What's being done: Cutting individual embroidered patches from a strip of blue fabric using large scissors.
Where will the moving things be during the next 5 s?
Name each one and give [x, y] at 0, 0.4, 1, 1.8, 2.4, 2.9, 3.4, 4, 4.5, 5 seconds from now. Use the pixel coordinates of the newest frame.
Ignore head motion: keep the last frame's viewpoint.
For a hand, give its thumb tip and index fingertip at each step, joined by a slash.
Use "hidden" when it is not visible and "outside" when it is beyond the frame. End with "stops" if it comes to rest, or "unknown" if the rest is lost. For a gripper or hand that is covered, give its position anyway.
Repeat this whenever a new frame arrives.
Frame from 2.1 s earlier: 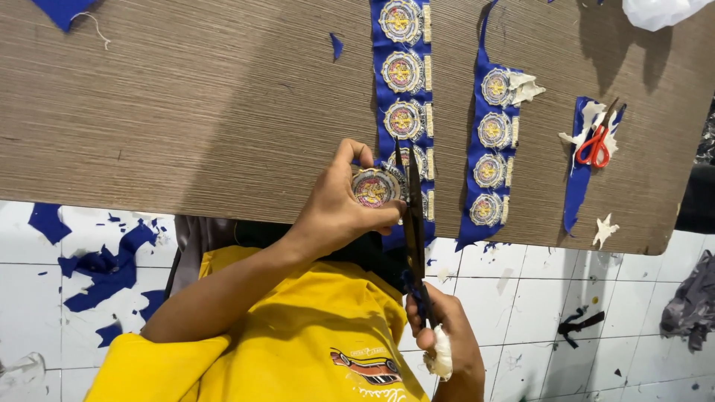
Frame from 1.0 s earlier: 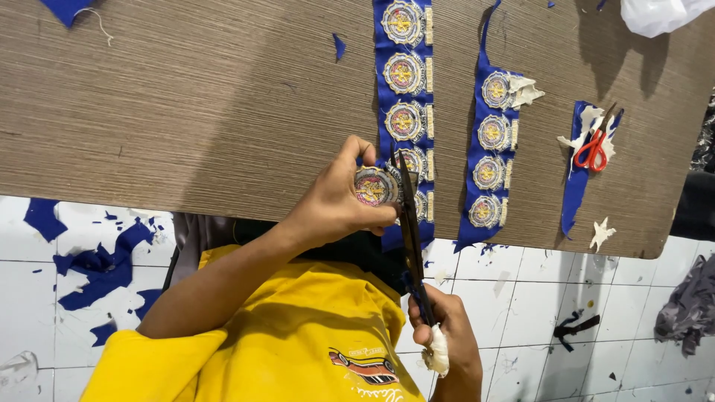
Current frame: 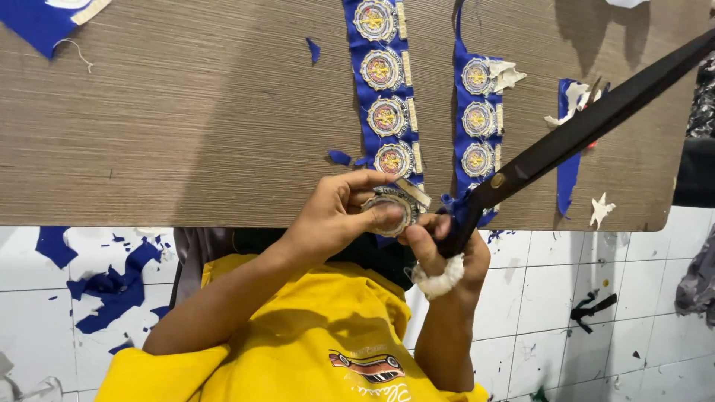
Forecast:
large black scissors: [525, 168] [524, 160] [526, 159] [515, 161] [510, 160] [514, 160] [508, 160] [402, 247] [393, 240] [395, 237]
cut-out DAMKAR embroidered patch: [393, 209] [397, 217] [401, 222] [399, 205] [390, 215] [393, 213] [395, 202] [359, 180] stops
left hand: [399, 210]/[400, 180] [347, 143]/[358, 150] [355, 162]/[383, 230] [385, 218]/[384, 182] [334, 143]/[386, 192] [367, 177]/[378, 183] [398, 209]/[400, 212] [374, 187]/[365, 176] [373, 194]/[357, 181] [375, 193]/[357, 183]
right hand: [411, 229]/[433, 233] [417, 228]/[437, 232] [421, 227]/[439, 229] [407, 226]/[425, 224] [395, 222]/[417, 226] [400, 219]/[421, 225] [397, 219]/[415, 223] [419, 332]/[391, 315] [411, 328]/[392, 308] [407, 326]/[398, 309]

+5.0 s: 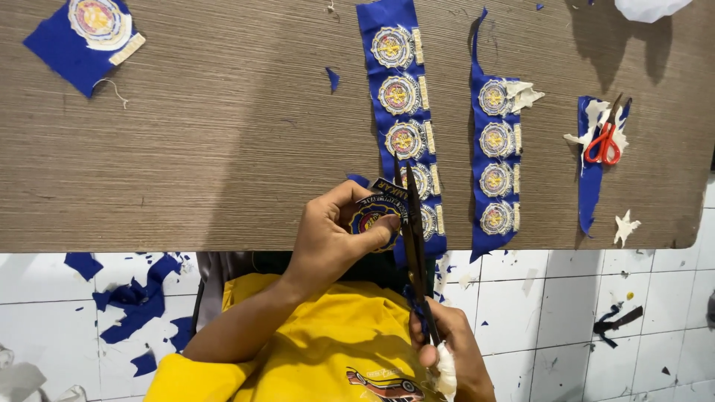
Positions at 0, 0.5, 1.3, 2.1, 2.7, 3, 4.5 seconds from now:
large black scissors: [416, 262] [418, 261] [419, 261] [444, 251] [458, 260] [443, 259] [552, 176]
cut-out DAMKAR embroidered patch: [379, 213] [378, 210] [377, 211] [376, 209] [374, 208] [375, 213] [404, 238]
left hand: [397, 223]/[379, 214] [398, 224]/[387, 213] [392, 220]/[387, 218] [389, 212]/[391, 190] [387, 211]/[389, 178] [388, 213]/[388, 173] [418, 234]/[419, 217]
right hand: [431, 356]/[418, 334] [434, 351]/[424, 334] [426, 347]/[423, 334] [447, 350]/[410, 309] [450, 352]/[436, 328] [433, 344]/[434, 324] [426, 232]/[447, 237]

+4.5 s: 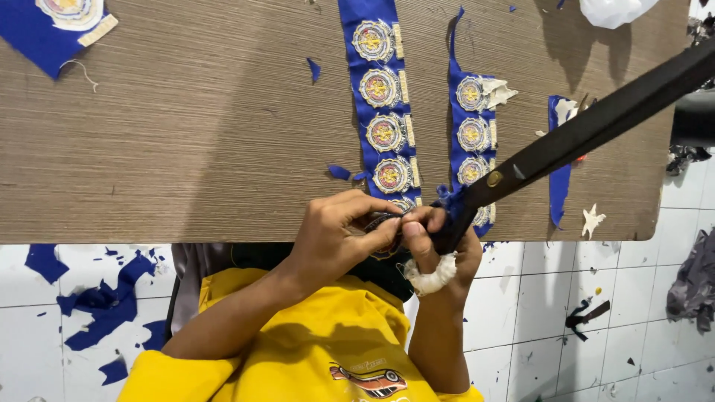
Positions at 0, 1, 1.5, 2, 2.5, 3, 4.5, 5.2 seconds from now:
large black scissors: [525, 165] [458, 256] [455, 257] [455, 260] [452, 261] [462, 249] [458, 168] [440, 150]
cut-out DAMKAR embroidered patch: [385, 227] [376, 237] [367, 240] [363, 244] [363, 240] [374, 225] [293, 119] [273, 153]
left hand: [399, 221]/[400, 204] [372, 224]/[382, 202] [365, 224]/[373, 209] [362, 228]/[371, 216] [367, 227]/[375, 217] [376, 212]/[389, 194] [292, 122]/[273, 64] [267, 151]/[260, 132]
right hand: [407, 221]/[427, 226] [444, 305]/[497, 307] [451, 307]/[504, 306] [452, 310]/[510, 312] [450, 318]/[509, 318] [450, 304]/[503, 319] [421, 210]/[443, 225] [431, 207]/[444, 198]

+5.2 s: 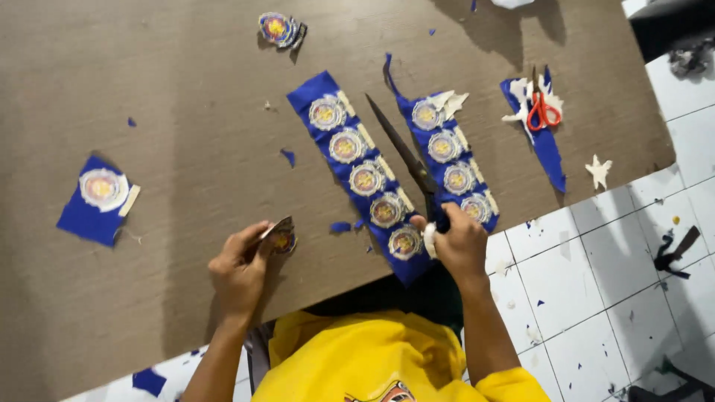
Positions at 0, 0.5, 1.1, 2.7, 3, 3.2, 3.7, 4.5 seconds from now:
large black scissors: [418, 173] [355, 171] [316, 168] [299, 174] [291, 149] [299, 158] [346, 218] [471, 207]
cut-out DAMKAR embroidered patch: [280, 237] [338, 183] [334, 164] [315, 173] [309, 150] [314, 159] [357, 205] [291, 201]
left hand: [275, 237]/[264, 225] [321, 181]/[327, 171] [317, 158]/[324, 170] [288, 152]/[303, 167] [282, 131]/[299, 146] [299, 137]/[312, 151] [358, 201]/[361, 206] [302, 218]/[281, 191]
right hand: [431, 223]/[438, 212] [384, 235]/[389, 201] [352, 235]/[356, 202] unknown

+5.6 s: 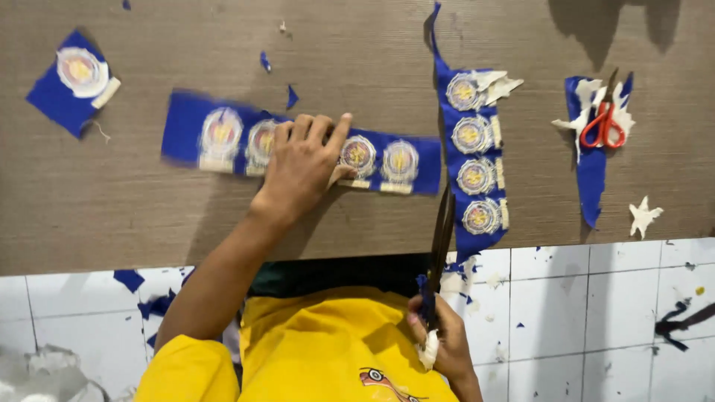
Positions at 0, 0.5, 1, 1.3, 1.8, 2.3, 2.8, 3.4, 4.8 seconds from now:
large black scissors: [438, 257] [447, 254] [547, 188] [462, 227] [412, 247] [410, 226] [408, 225] [408, 226] [409, 218]
blue fabric strip with five patches: [302, 145] [302, 208] [340, 211] [334, 184] [331, 186] [328, 186] [329, 184] [328, 186] [329, 190]
left hand: [352, 173]/[349, 123] [354, 194]/[357, 190] [402, 215]/[408, 194] [393, 161]/[389, 155] [398, 175]/[392, 151] [394, 171]/[387, 151] [394, 170]/[386, 151] [393, 172]/[386, 150] [393, 180]/[392, 169]
right hand: [408, 315]/[411, 308] [447, 329]/[417, 310] [444, 213]/[456, 226] [466, 301]/[431, 279] [425, 306]/[402, 306] [411, 288]/[408, 296] [413, 290]/[408, 294] [408, 286]/[408, 296] [407, 283]/[391, 289]

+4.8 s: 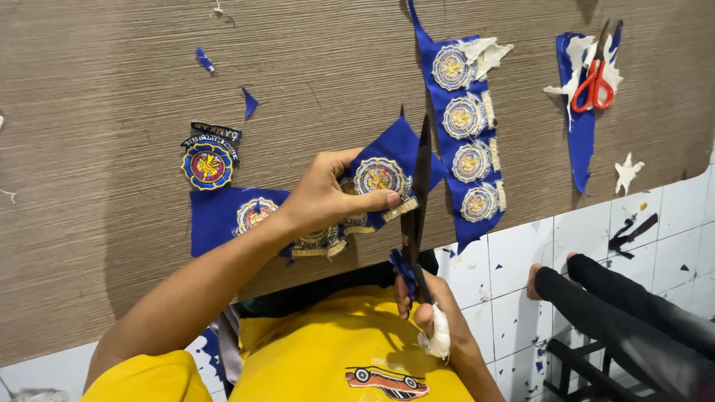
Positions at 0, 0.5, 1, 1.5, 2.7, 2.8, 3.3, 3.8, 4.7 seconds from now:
large black scissors: [413, 229] [413, 229] [416, 230] [423, 232] [468, 209] [504, 201] [601, 181] [468, 288] [433, 258]
left hand: [397, 200]/[391, 184] [397, 201]/[392, 183] [396, 202]/[391, 185] [394, 192]/[380, 169] [394, 201]/[392, 165] [396, 216]/[396, 162] [395, 230]/[394, 209] [386, 200]/[389, 166] [387, 211]/[397, 161]
right hand: [429, 312]/[403, 304] [423, 307]/[404, 303] [426, 303]/[410, 304] [429, 309]/[422, 311] [436, 288]/[429, 279] [432, 267]/[437, 255] [469, 221]/[488, 234] [512, 357]/[480, 348] [471, 339]/[450, 321]

